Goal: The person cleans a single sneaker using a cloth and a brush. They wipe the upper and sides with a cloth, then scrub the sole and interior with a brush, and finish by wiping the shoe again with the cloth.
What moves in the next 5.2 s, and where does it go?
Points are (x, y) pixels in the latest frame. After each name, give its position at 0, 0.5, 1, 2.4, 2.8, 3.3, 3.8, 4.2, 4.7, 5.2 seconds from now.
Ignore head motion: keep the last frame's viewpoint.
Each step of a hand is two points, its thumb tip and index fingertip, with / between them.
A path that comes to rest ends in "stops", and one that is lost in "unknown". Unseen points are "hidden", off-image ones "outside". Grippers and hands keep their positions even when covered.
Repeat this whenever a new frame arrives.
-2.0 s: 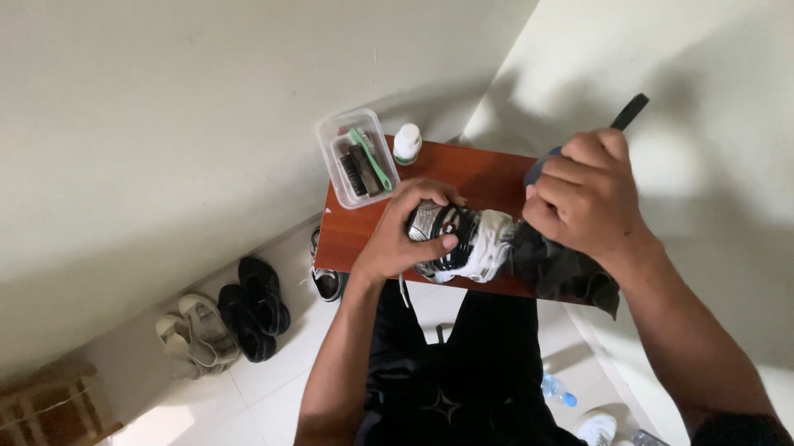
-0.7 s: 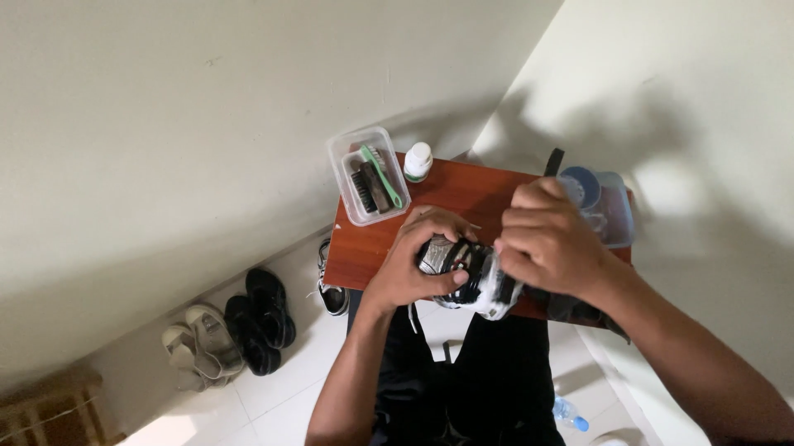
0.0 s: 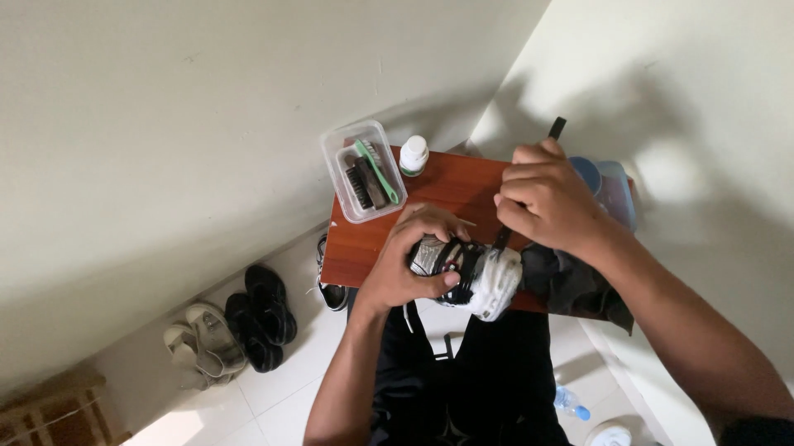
white and black sneaker: (464, 275) (457, 287) (443, 287) (448, 262) (455, 261) (452, 252) (445, 248) (466, 261) (460, 274) (447, 273)
black long-handled brush: (526, 195) (499, 224) (482, 261) (510, 242) (547, 224) (540, 225) (507, 228) (515, 194) (498, 229) (499, 274)
left hand: (467, 282)/(448, 247) (454, 306)/(437, 267) (437, 322)/(425, 287) (438, 286)/(427, 263) (447, 273)/(437, 250) (452, 257)/(435, 233) (461, 260)/(439, 233) (465, 274)/(443, 244) (452, 290)/(439, 261) (429, 307)/(430, 268)
right hand: (494, 187)/(526, 215) (473, 216)/(509, 238) (453, 263)/(494, 270) (482, 240)/(516, 260) (518, 232)/(540, 254) (503, 242)/(525, 258) (468, 264)/(492, 261) (478, 197)/(516, 217) (475, 226)/(504, 248) (494, 245)/(493, 281)

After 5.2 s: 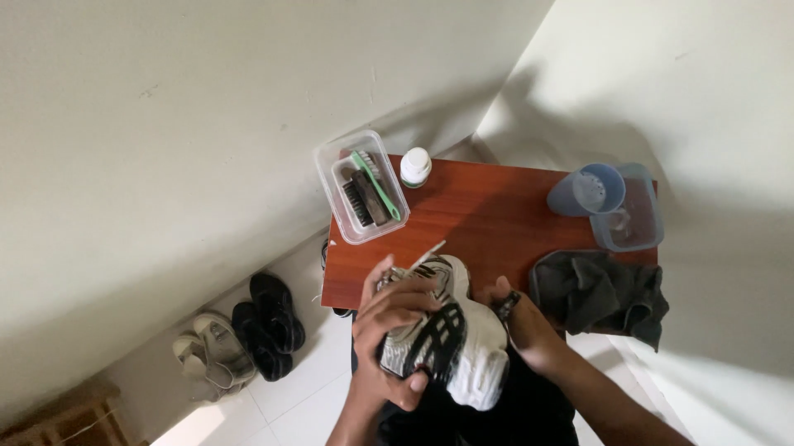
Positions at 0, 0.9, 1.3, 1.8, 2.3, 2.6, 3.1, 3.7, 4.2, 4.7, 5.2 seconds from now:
white and black sneaker: (444, 332) (463, 278) (466, 272) (464, 272) (461, 269) (461, 269) (460, 264) stops
black long-handled brush: (506, 305) (503, 328) (529, 318) (525, 315) (502, 322) (523, 297) (510, 323) (548, 298) (535, 314) (568, 287) (544, 308)
left hand: (423, 379)/(425, 324) (430, 309)/(419, 283) (449, 310)/(435, 280) (440, 300)/(429, 283) (437, 303)/(389, 265) (427, 301)/(415, 270) (422, 310)/(421, 300) (414, 293)/(415, 293) (449, 286)/(420, 297) (436, 285)/(417, 299) (432, 287)/(415, 299)
right hand: (500, 272)/(500, 312) (496, 294)/(508, 324) (517, 287)/(541, 318) (497, 294)/(522, 315) (472, 308)/(496, 324) (492, 286)/(517, 308) (476, 307)/(502, 328) (505, 300)/(531, 323) (493, 305)/(520, 325) (526, 280)/(552, 304) (503, 304)/(529, 323)

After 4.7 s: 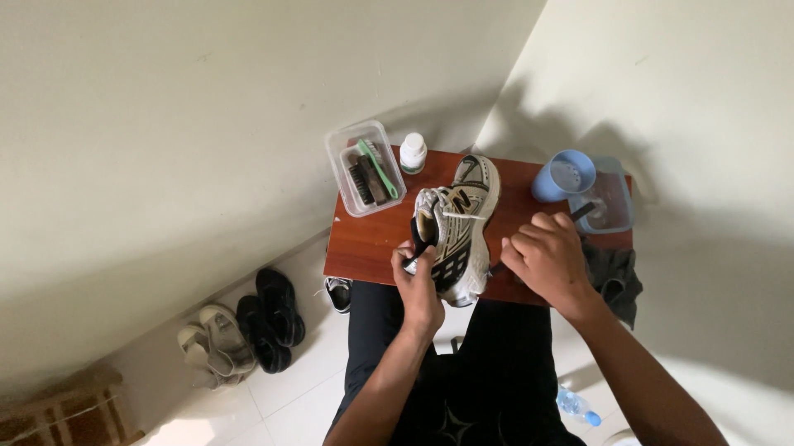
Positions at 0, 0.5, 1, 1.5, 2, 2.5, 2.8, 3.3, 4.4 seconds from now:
white and black sneaker: (454, 229) (453, 229) (452, 232) (452, 230) (450, 230) (454, 230) (455, 231) (454, 231) (460, 213)
black long-handled brush: (540, 242) (520, 261) (514, 248) (515, 259) (528, 246) (499, 276) (500, 274) (502, 275) (518, 270)
left hand: (428, 246)/(411, 260) (425, 251)/(409, 262) (429, 254)/(411, 268) (429, 254)/(410, 270) (426, 259)/(407, 274) (429, 260)/(409, 276) (426, 259)/(408, 277) (420, 260)/(404, 277) (455, 251)/(429, 267)
right hand: (504, 236)/(527, 258) (485, 258)/(507, 276) (481, 249)/(499, 263) (482, 261)/(501, 276) (495, 240)/(514, 263) (471, 269)/(487, 283) (471, 271)/(487, 285) (480, 269)/(495, 283) (525, 257)/(519, 285)

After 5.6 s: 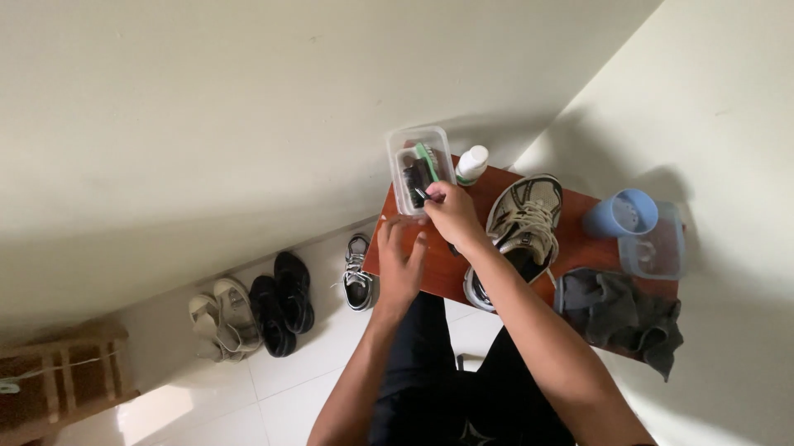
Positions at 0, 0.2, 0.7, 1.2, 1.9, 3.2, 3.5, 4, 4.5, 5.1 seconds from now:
black long-handled brush: (437, 217) (418, 195) (412, 204) (408, 195) (409, 185) (413, 190) stops
dark gray cloth: (618, 315) (618, 315) (618, 315) (618, 315) (618, 315) (604, 308) (598, 311) (642, 332) (598, 305) (578, 315)
left hand: (426, 229)/(423, 222) (416, 224)/(412, 220) (409, 222)/(406, 218) (420, 221)/(402, 200) (413, 196)/(410, 197) (595, 322)/(595, 303) (595, 333)/(605, 319) (654, 315)/(654, 286) (659, 330)/(649, 309) (534, 321)/(531, 277)
right hand: (424, 203)/(425, 196) (417, 194)/(415, 181) (407, 193)/(407, 183) (431, 192)/(427, 183) (435, 222)/(432, 209) (667, 328)/(668, 315) (663, 345)/(665, 338) (743, 341)/(740, 332) (691, 333)/(704, 316) (631, 342)/(619, 332)

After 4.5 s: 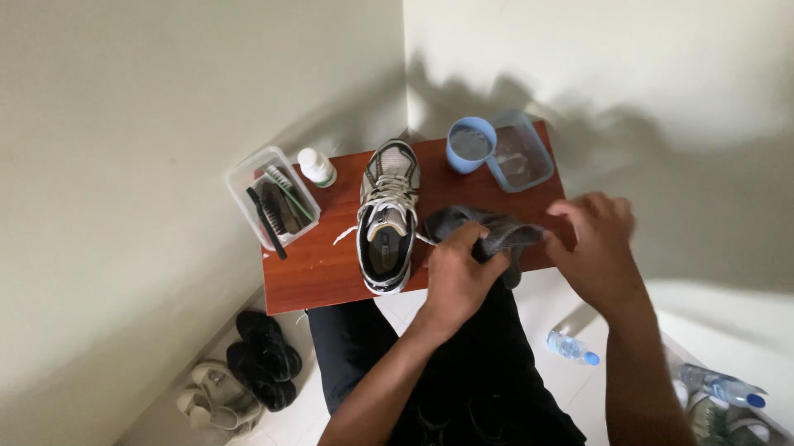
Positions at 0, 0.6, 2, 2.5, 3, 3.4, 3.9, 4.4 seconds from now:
white and black sneaker: (388, 217) (388, 217) (383, 217) (414, 242) (401, 232) (403, 219) (396, 207) (373, 207)
dark gray cloth: (486, 238) (483, 252) (475, 258) (502, 255) (472, 215) (469, 196) (474, 193) (393, 197)
left hand: (507, 251)/(491, 236) (406, 296)/(378, 261) (387, 276)/(380, 280) (405, 282)/(401, 295) (363, 239)/(373, 238) (402, 271)/(372, 200) (400, 250)/(366, 188) (390, 227)/(344, 180)
right hand: (545, 236)/(552, 213) (509, 265)/(503, 259) (459, 333)/(462, 304) (531, 283)/(517, 234) (479, 224)/(462, 195) (482, 207)/(473, 183) (540, 170)/(519, 130) (378, 230)/(390, 213)

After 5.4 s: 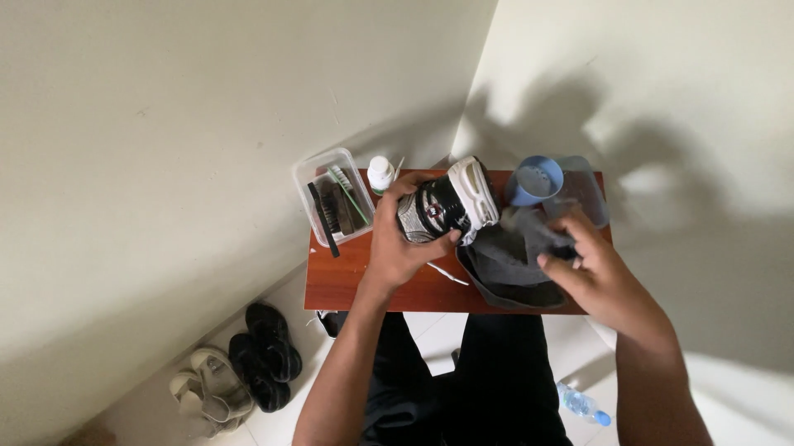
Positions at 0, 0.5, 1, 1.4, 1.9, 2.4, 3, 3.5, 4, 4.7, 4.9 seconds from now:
white and black sneaker: (447, 206) (444, 207) (446, 197) (446, 201) (457, 193) (445, 194) (420, 180) (418, 185) (406, 189) (452, 266) (443, 273)
dark gray cloth: (516, 254) (488, 237) (503, 251) (487, 245) (509, 240) (485, 238) (478, 237) (475, 245) (494, 245) (503, 243) (503, 253)
left hand: (461, 235)/(416, 193) (467, 234)/(420, 192) (460, 221)/(409, 186) (476, 222)/(425, 187) (473, 225)/(422, 194) (471, 223)/(419, 197) (437, 202)/(383, 179) (428, 199)/(375, 182) (417, 200)/(365, 183) (455, 318)/(439, 260) (434, 327)/(418, 263)
right hand: (539, 260)/(548, 235) (504, 196)/(481, 177) (542, 228)/(536, 215) (493, 184)/(483, 161) (543, 207)/(525, 184) (493, 183)/(489, 162) (500, 203)/(502, 198) (480, 210)/(476, 205) (459, 213)/(455, 212) (496, 276)/(477, 267) (493, 290)/(476, 274)

